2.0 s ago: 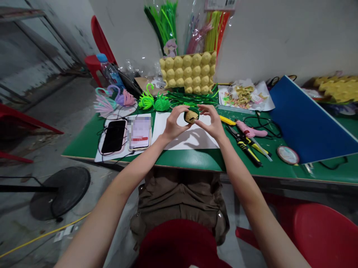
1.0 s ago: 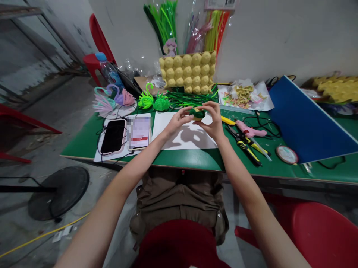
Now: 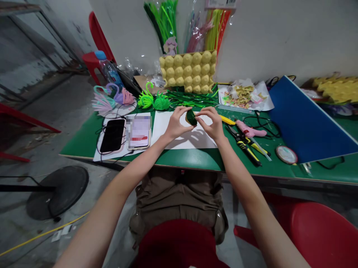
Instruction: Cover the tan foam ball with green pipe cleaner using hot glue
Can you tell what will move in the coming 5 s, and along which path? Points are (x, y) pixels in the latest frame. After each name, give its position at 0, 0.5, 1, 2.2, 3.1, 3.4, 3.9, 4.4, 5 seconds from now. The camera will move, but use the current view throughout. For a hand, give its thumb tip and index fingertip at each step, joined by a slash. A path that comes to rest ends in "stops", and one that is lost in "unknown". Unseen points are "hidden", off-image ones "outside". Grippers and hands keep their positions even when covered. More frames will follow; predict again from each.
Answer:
tan ball wrapped in green pipe cleaner: (191, 117) (187, 114) (187, 115) (187, 115) (187, 116) (187, 116) (187, 116) (184, 114) (173, 108)
left hand: (195, 126)/(192, 109) (193, 121)/(187, 106) (189, 120)/(187, 106) (188, 119)/(187, 107) (189, 118)/(188, 108) (190, 118)/(188, 108) (189, 119)/(188, 109) (187, 120)/(183, 106) (177, 107)/(173, 108)
right hand: (195, 117)/(195, 117) (187, 118)/(192, 116) (188, 121)/(191, 116) (187, 119)/(190, 117) (188, 119)/(191, 117) (188, 120)/(191, 118) (187, 120)/(191, 118) (187, 117)/(188, 114) (205, 105)/(201, 106)

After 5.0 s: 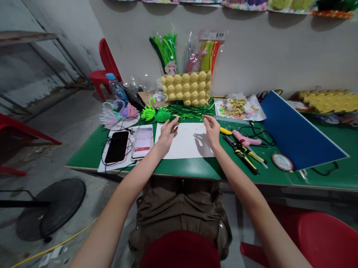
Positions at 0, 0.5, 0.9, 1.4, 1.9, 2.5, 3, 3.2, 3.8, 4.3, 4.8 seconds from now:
tan ball wrapped in green pipe cleaner: (175, 120) (181, 119) (186, 122) (184, 121) (176, 121) (182, 119) (182, 120) (180, 120) (182, 120) (177, 120) (183, 121)
left hand: (177, 119)/(174, 120) (177, 117)/(177, 118) (183, 118)/(182, 120) (181, 117)/(180, 119) (175, 115)/(174, 118) (179, 117)/(178, 119) (180, 118)/(178, 118) (179, 117)/(177, 119) (179, 114)/(181, 121) (173, 115)/(177, 119) (177, 113)/(189, 120)
right hand: (203, 117)/(200, 118) (184, 123)/(184, 120) (192, 121)/(191, 123) (202, 116)/(202, 119) (210, 128)/(213, 131) (184, 128)/(184, 116) (189, 118)/(190, 122) (194, 110)/(193, 117) (190, 123)/(186, 124) (197, 111)/(201, 120) (209, 125)/(203, 123)

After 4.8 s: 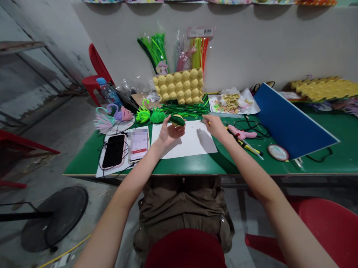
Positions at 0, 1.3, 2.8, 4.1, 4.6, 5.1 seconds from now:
tan ball wrapped in green pipe cleaner: (177, 121) (180, 123) (180, 120) (183, 124) stops
left hand: (171, 113)/(183, 119) (175, 115)/(181, 124) (185, 122)/(178, 117) (188, 130)/(181, 117) (186, 129)/(184, 118) (178, 117)/(185, 123)
right hand: (205, 122)/(199, 121) (187, 125)/(184, 125) (188, 125)/(187, 124) (188, 127)/(184, 127) (200, 122)/(199, 118) (189, 122)/(190, 122)

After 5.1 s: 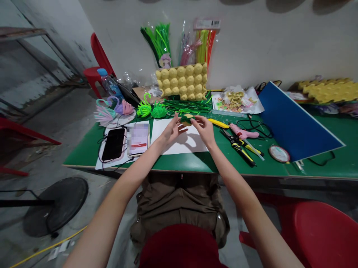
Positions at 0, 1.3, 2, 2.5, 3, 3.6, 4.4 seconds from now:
pink hot glue gun: (241, 133) (241, 133) (241, 133) (240, 132) (257, 119) (220, 117) (215, 123)
left hand: (178, 112)/(186, 119) (190, 128)/(181, 114) (189, 131)/(185, 113) (191, 135)/(187, 114) (192, 135)/(188, 114) (189, 126)/(186, 115) (188, 124)/(187, 118)
right hand: (190, 119)/(191, 119) (188, 127)/(189, 119) (249, 134)/(241, 128) (249, 136)/(241, 130) (249, 128)/(249, 124) (216, 125)/(211, 129) (211, 130)/(208, 134)

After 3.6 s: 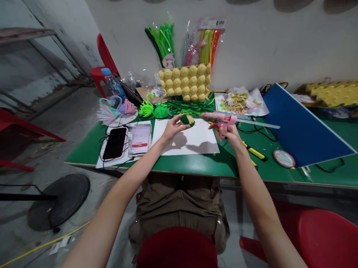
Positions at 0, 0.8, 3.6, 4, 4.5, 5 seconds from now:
pink hot glue gun: (223, 120) (218, 125) hidden (219, 124) (219, 123) (224, 125)
left hand: (190, 127)/(188, 116) (190, 125)/(189, 119) (194, 136)/(194, 116) stops

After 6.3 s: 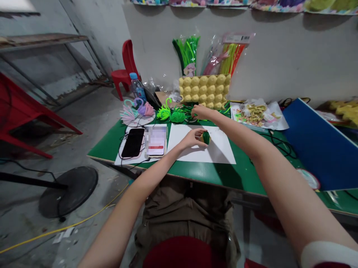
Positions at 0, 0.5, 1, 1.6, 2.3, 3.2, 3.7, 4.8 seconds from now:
tan ball wrapped in green pipe cleaner: (205, 137) (205, 127) (202, 125) (204, 127) (204, 128) (205, 130) (205, 128) (208, 133)
dark green pipe cleaner: hidden (276, 56) (227, 113) (217, 122) (215, 124) (214, 125) (215, 125) (217, 128)
left hand: (208, 147)/(208, 133) (206, 130)/(205, 126) (199, 119)/(203, 125) (204, 123)/(204, 126) (206, 125)/(202, 126) (208, 127)/(198, 132) (208, 130)/(205, 124) (211, 140)/(211, 127)
right hand: (195, 119)/(194, 118) (292, 28)/(289, 39) (230, 114)/(224, 115) (218, 123)/(214, 125) (217, 124)/(213, 126) (216, 124)/(212, 127) (217, 124)/(213, 127) (218, 126)/(215, 127)

